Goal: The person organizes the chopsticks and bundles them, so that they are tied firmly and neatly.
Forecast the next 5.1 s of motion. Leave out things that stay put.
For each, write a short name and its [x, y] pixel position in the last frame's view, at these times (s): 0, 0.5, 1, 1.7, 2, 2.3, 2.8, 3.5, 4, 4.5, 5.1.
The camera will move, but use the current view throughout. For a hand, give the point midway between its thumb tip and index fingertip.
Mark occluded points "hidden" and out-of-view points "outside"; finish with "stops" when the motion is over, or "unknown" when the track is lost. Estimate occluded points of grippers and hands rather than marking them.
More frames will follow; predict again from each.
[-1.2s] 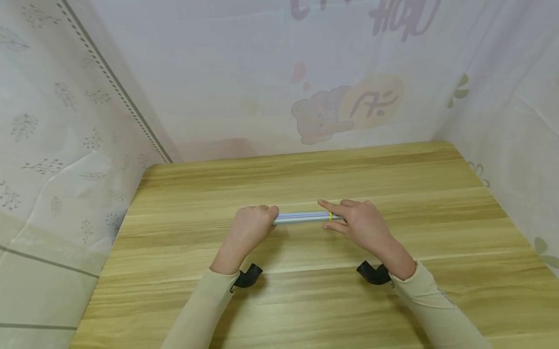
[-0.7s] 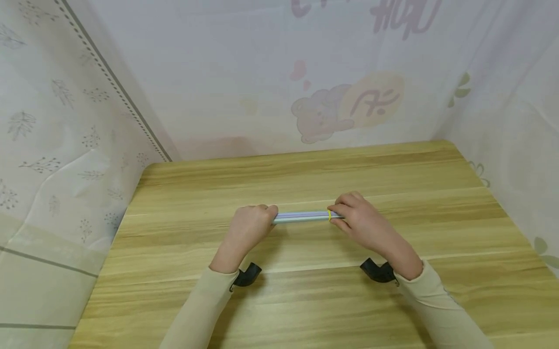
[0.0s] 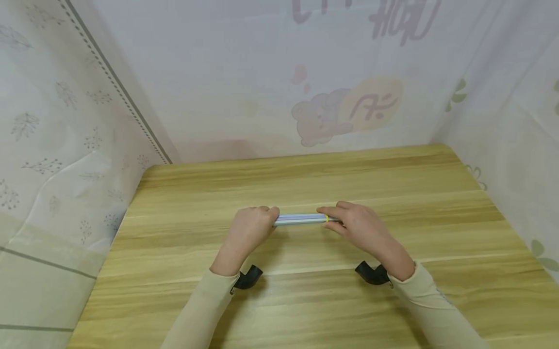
yellow rubber band: [327, 218] [326, 219] [323, 220] [323, 220] [321, 222] [321, 221] stops
right hand: [314, 221] [309, 219] [317, 226] [313, 224] [311, 225] [306, 224] [310, 223] [314, 227] [306, 225] [299, 225] [311, 226]

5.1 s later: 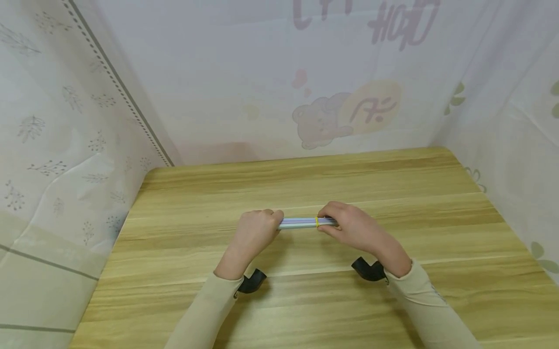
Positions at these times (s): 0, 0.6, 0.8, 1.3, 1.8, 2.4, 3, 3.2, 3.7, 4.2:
right hand: [312, 227] [307, 225] [304, 224] [300, 225] [297, 225] [309, 226] [324, 224] [327, 225] stops

